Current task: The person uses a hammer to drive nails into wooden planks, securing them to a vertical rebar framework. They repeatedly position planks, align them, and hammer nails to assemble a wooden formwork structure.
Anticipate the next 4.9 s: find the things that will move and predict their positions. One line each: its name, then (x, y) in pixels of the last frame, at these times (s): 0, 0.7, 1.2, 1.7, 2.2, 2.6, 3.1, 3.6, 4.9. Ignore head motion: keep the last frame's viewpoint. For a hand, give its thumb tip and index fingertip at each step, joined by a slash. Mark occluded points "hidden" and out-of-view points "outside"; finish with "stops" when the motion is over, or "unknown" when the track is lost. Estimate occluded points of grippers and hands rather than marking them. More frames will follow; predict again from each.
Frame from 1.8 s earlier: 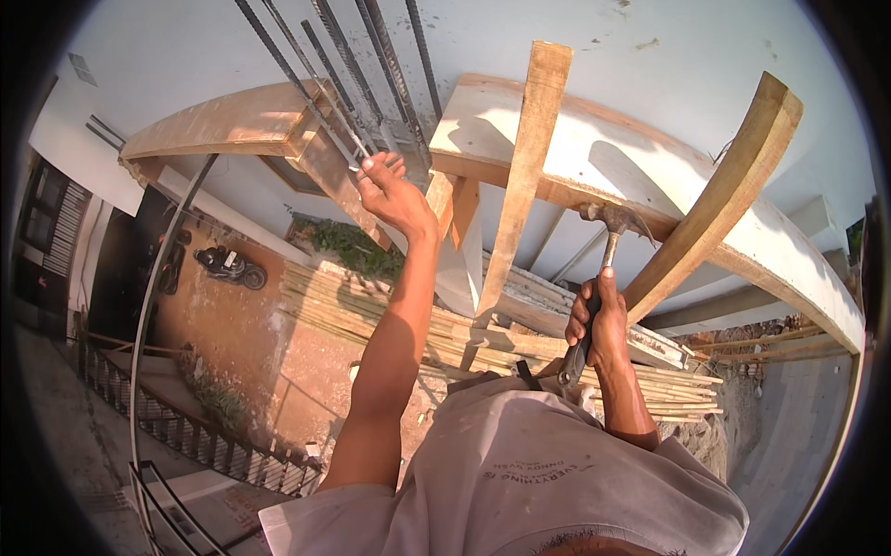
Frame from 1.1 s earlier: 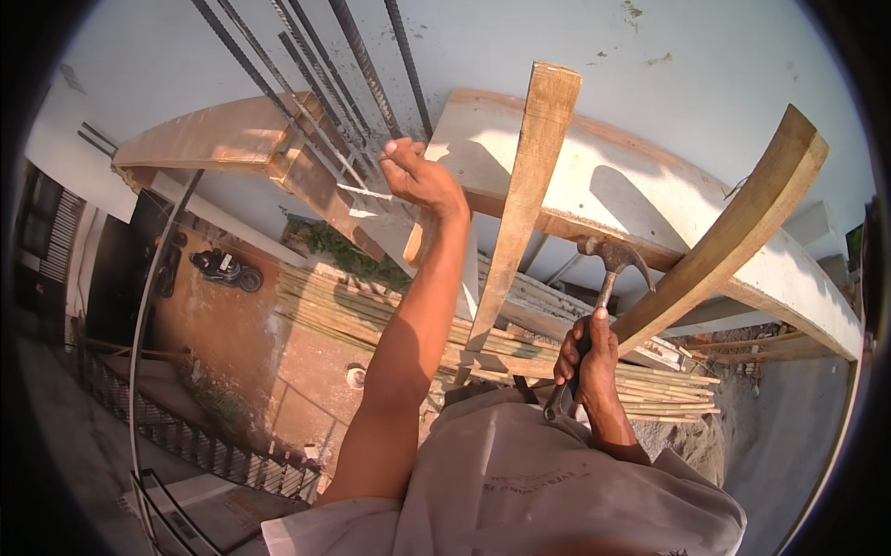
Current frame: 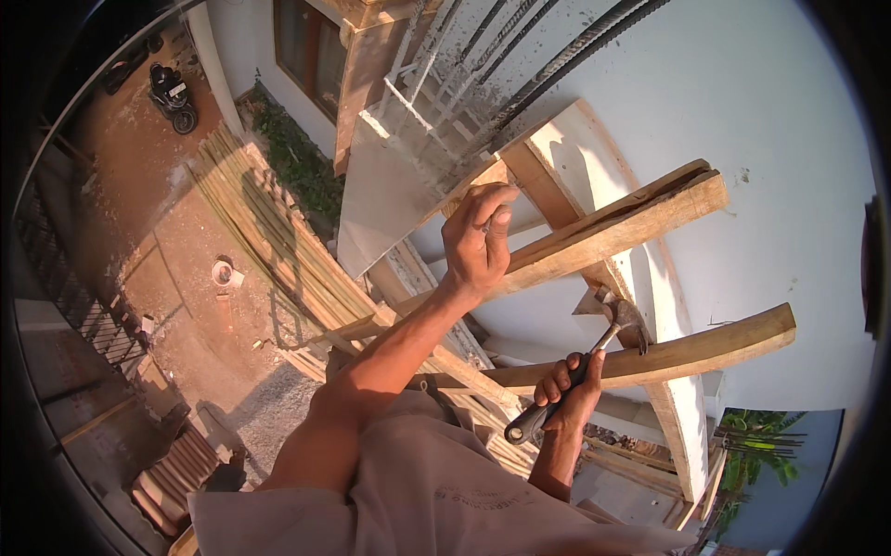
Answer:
claw hammer with black grip: (594, 350) (603, 350) (673, 254) (643, 200) (642, 214) (643, 214) (646, 207) (663, 214) (668, 217)
bunch of metal nails: hidden (620, 157) (572, 179) (595, 171) hidden hidden hidden hidden hidden
left hand: (509, 204)/(515, 186) (620, 153)/(621, 144) (596, 164)/(601, 153) (613, 160)/(619, 148) (516, 142)/(510, 155) (322, 419)/(320, 412) (348, 390)/(347, 390) (363, 425)/(365, 419) unknown
right hand: (610, 352)/(573, 365) (606, 356)/(575, 375) (682, 258)/(661, 260) (637, 223)/(641, 222) (641, 208)/(631, 213) (639, 210)/(633, 212) (648, 221)/(639, 226) (653, 242)/(656, 240) (660, 258)/(664, 248)

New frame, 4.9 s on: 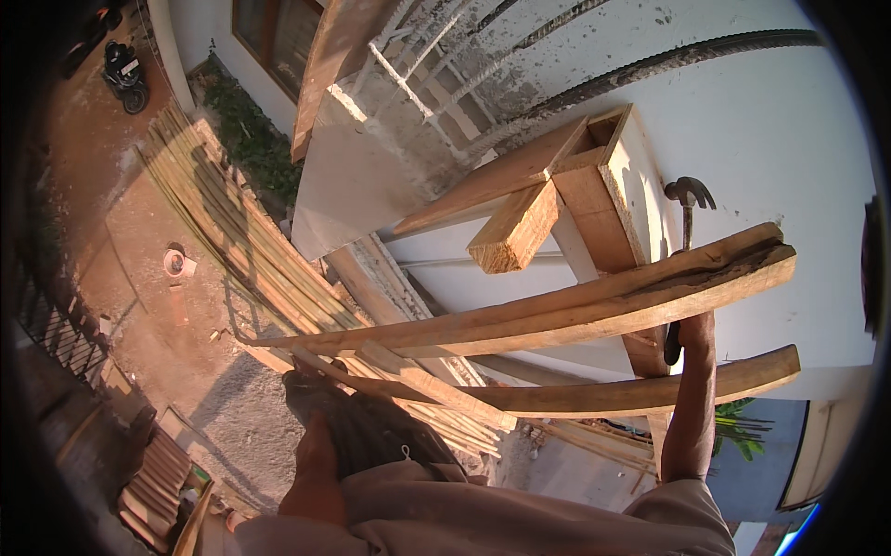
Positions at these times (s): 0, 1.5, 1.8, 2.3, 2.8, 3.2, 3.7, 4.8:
claw hammer with black grip: (686, 243) (678, 246) (678, 245) (673, 235) (673, 235) (673, 231) (666, 222) (667, 203)
right hand: (677, 288)/(677, 273) (671, 284)/(675, 271) (670, 278)/(672, 266) (670, 271)/(674, 258) (665, 274)/(672, 259) (670, 272)/(671, 254) (669, 267)/(660, 255) (670, 247)/(656, 255)

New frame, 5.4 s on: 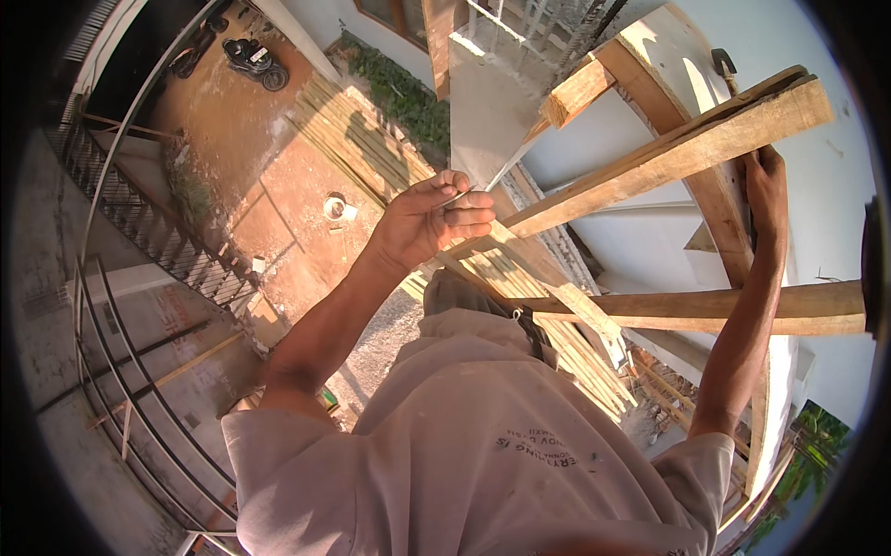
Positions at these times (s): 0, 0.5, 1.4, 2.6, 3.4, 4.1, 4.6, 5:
claw hammer with black grip: (734, 92) (737, 90) (756, 104) (753, 111) (752, 117) (746, 120) (757, 130) (772, 145)
bunch of metal nails: (454, 197) (427, 254) hidden hidden hidden hidden hidden hidden
left hand: (444, 190)/(460, 183) (424, 251)/(424, 254) (484, 297)/(487, 291) (469, 306)/(466, 302) unknown
right hand: (746, 139)/(741, 135) (751, 139)/(750, 141) (771, 152)/(776, 138) (768, 163)/(775, 146) (767, 167)/(776, 153) (756, 172)/(765, 156) (760, 183)/(773, 168) (775, 208)/(794, 192)

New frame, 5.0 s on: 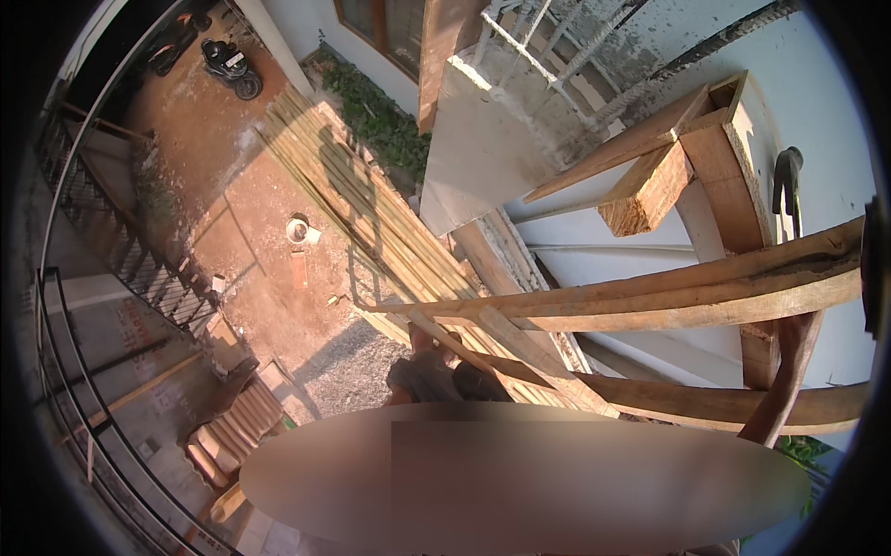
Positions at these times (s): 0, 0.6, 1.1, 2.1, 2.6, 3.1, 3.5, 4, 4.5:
claw hammer with black grip: (796, 227) (792, 225) (788, 222) (792, 224) (785, 220) (774, 208) (776, 206) (776, 203) hidden
right hand: (791, 293)/(809, 276) (783, 288)/(797, 269) (782, 281)/(792, 264) (784, 285)/(797, 269) (779, 283)/(784, 271) (781, 269)/(781, 260) (784, 263)/(781, 258) (782, 257)/(781, 248) (785, 240)/(784, 234)

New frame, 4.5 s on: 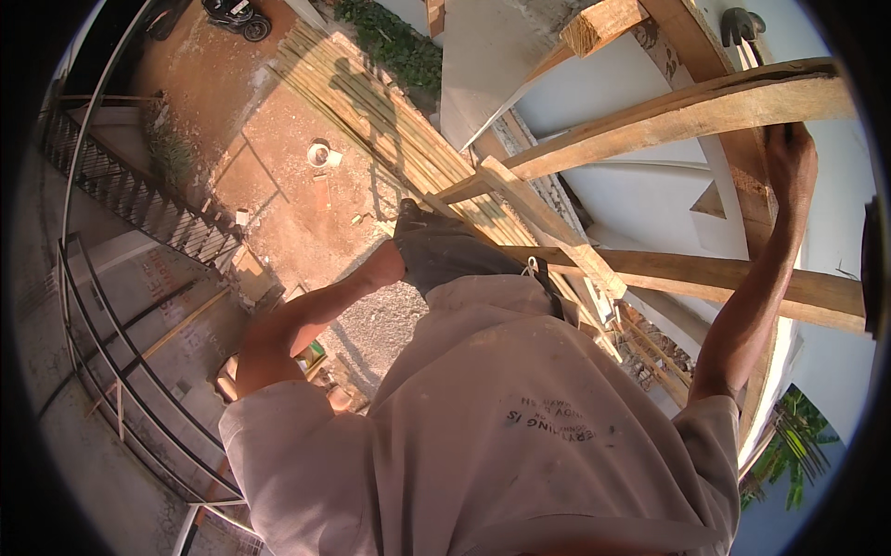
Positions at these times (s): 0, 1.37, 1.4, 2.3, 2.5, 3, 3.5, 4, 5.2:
claw hammer with black grip: hidden (761, 271) (752, 268) (688, 240) (662, 231) (766, 278) hidden (810, 57) (796, 63)
bunch of metal nails: hidden (576, 193) (586, 197) (565, 193) (600, 226) (652, 110) outside outside outside
left hand: (411, 271)/(411, 261) (582, 135)/(587, 162) (596, 141)/(601, 169) (572, 201)/(581, 192) (604, 247)/(611, 219) (690, 137)/(673, 123) outside outside (732, 1)/outside
right hand: (774, 110)/(776, 112) (763, 220)/(738, 200) (742, 223)/(721, 196) (647, 242)/(651, 234) (630, 242)/(635, 239) (748, 288)/(751, 255) unknown

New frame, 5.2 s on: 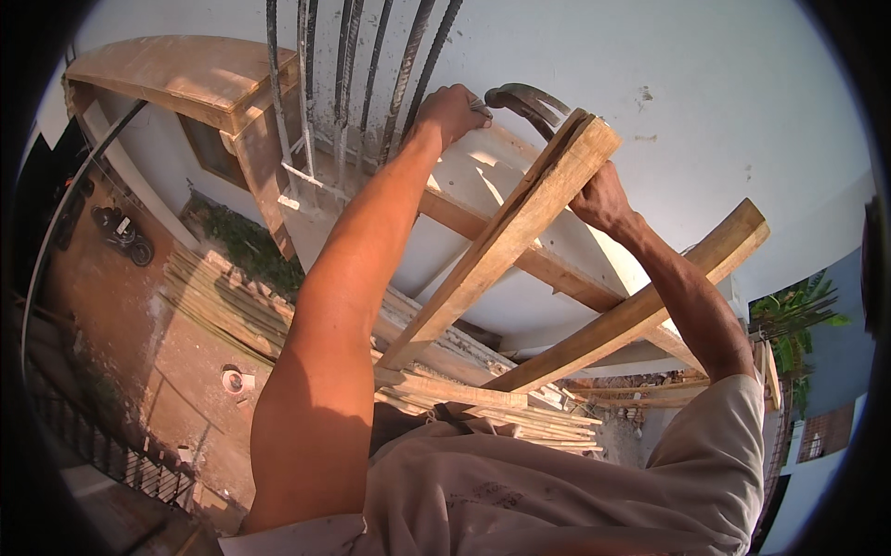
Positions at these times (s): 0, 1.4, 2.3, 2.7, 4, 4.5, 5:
claw hammer with black grip: (550, 136) (647, 204) (649, 171) (682, 212) (637, 62) (680, 135) (686, 169)
bunch of metal nails: (480, 110) (459, 99) hidden hidden hidden hidden hidden
left hand: (484, 123)/(479, 116) (459, 101)/(455, 94) outside outside outside outside outside
right hand: (566, 174)/(566, 174) (621, 178)/(599, 204) (616, 159)/(595, 130) (658, 202)/(640, 171) (630, 71)/(628, 82) (653, 134)/(648, 157) (657, 157)/(645, 169)

